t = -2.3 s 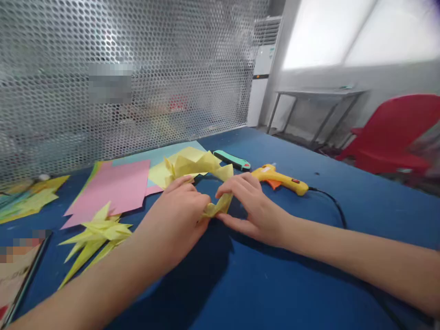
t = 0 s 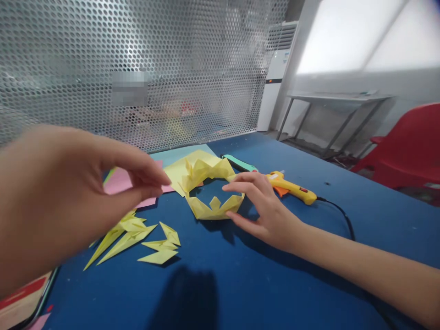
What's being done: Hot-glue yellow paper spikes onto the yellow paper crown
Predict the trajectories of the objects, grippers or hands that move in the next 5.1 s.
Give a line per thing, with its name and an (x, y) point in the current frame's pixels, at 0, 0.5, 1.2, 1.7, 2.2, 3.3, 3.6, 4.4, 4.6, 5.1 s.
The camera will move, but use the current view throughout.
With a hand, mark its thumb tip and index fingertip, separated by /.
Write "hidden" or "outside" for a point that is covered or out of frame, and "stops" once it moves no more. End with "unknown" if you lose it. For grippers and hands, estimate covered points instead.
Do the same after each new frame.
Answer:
yellow paper crown: (213, 190) (215, 189) (193, 190) (193, 190) (186, 195) (183, 210) stops
yellow hot glue gun: (285, 185) (285, 185) (285, 185) (285, 185) (285, 185) (285, 185) (270, 180) (250, 177) (246, 189) (238, 222)
folded yellow paper spike: (158, 258) (158, 258) (158, 258) (164, 273) (167, 272) (163, 261) (161, 261) (152, 270) (155, 272) (166, 273)
right hand: (232, 209)/(224, 191) (236, 209)/(234, 203) (244, 198)/(231, 189) (258, 172)/(254, 168) (208, 215)/(208, 217) (229, 189)/(241, 195) (255, 188)/(283, 179) (251, 191)/(263, 191) (241, 204)/(250, 206) (227, 224)/(237, 223)

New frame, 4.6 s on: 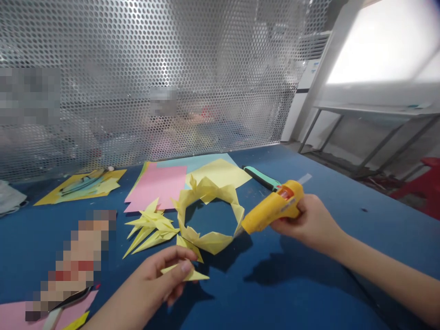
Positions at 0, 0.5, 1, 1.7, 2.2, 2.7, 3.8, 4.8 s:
yellow hot glue gun: (276, 205) (267, 238) (258, 248) (257, 249) (259, 247) (262, 244) (263, 243) (275, 237)
folded yellow paper spike: (187, 272) (196, 275) (194, 277) (195, 277) (195, 276) stops
left hand: (200, 261)/(192, 266) (209, 277)/(200, 273) (206, 281)/(200, 273) (208, 278)/(201, 273) (208, 277)/(201, 272) (207, 275)/(200, 271) (206, 272)/(200, 271) (207, 276)/(197, 272)
right hand: (271, 220)/(280, 224) (256, 238)/(267, 239) (249, 240)/(260, 243) (252, 241)/(257, 244) (255, 239)/(259, 242) (259, 237)/(262, 239) (262, 236)/(264, 238) (267, 227)/(274, 230)

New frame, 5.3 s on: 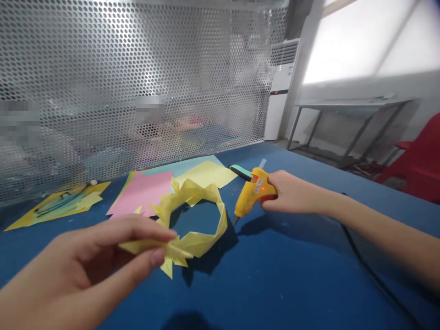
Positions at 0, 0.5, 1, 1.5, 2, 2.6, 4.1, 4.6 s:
yellow paper crown: (193, 220) (193, 220) (193, 220) (201, 213) (203, 211) (203, 209) stops
yellow hot glue gun: (252, 192) (260, 181) (254, 187) (264, 188) stops
folded yellow paper spike: (189, 239) (202, 200) (204, 211) (208, 218) (210, 224) (210, 227) (213, 235) (211, 234)
right hand: (265, 202)/(272, 200) (259, 194)/(274, 191) (248, 193)/(254, 179) (223, 237)/(221, 219) (223, 241)/(227, 226) (222, 241)/(227, 226) (223, 244)/(226, 229) (223, 245)/(223, 228)

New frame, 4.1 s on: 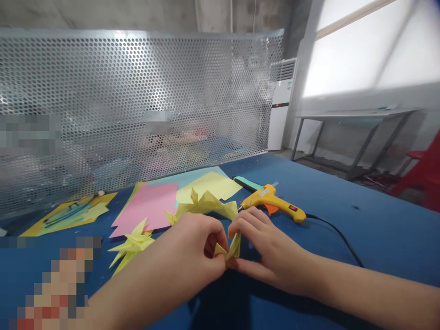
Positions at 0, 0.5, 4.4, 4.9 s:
yellow paper crown: (208, 220) (207, 219) (197, 229) (197, 229)
yellow hot glue gun: (271, 201) (271, 201) (263, 252) (262, 259)
folded yellow paper spike: (219, 250) (218, 250) (203, 248) (203, 248)
right hand: (230, 261)/(232, 245) (230, 262)/(229, 244) (244, 248)/(253, 245) (244, 251)/(251, 247)

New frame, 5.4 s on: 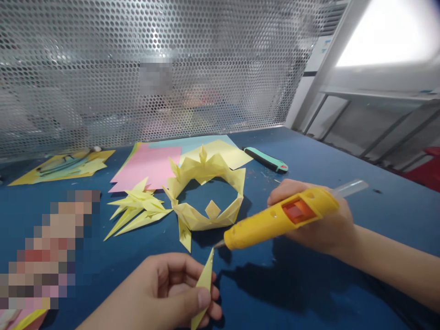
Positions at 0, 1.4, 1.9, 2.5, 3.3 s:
yellow hot glue gun: (284, 217) (301, 245) (303, 246) (302, 263) (304, 265)
right hand: (266, 207)/(272, 209) (265, 220)/(277, 224) (268, 223)/(278, 221) (280, 237)/(270, 225) (279, 234)/(272, 229)

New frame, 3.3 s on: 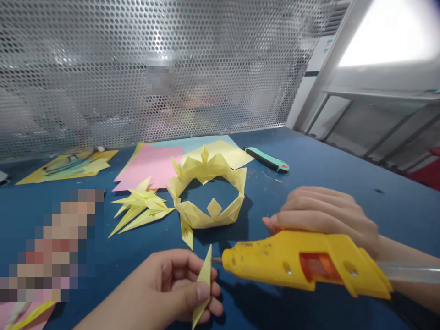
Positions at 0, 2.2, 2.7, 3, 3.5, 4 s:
yellow paper crown: (208, 190) (226, 195) (229, 196) stops
yellow hot glue gun: (304, 261) (300, 169) stops
folded yellow paper spike: (203, 283) (221, 200) (227, 213) (227, 219) (227, 222) (230, 228)
left hand: (229, 283)/(214, 286) (250, 209)/(243, 216) (229, 219)/(239, 227) (229, 227)/(238, 238) (223, 229)/(237, 239) (230, 234)/(239, 249)
right hand: (279, 231)/(272, 226) (256, 211)/(260, 210) (247, 247)/(251, 230) (251, 244)/(254, 238) (251, 247)/(253, 240) (251, 241)/(252, 239)

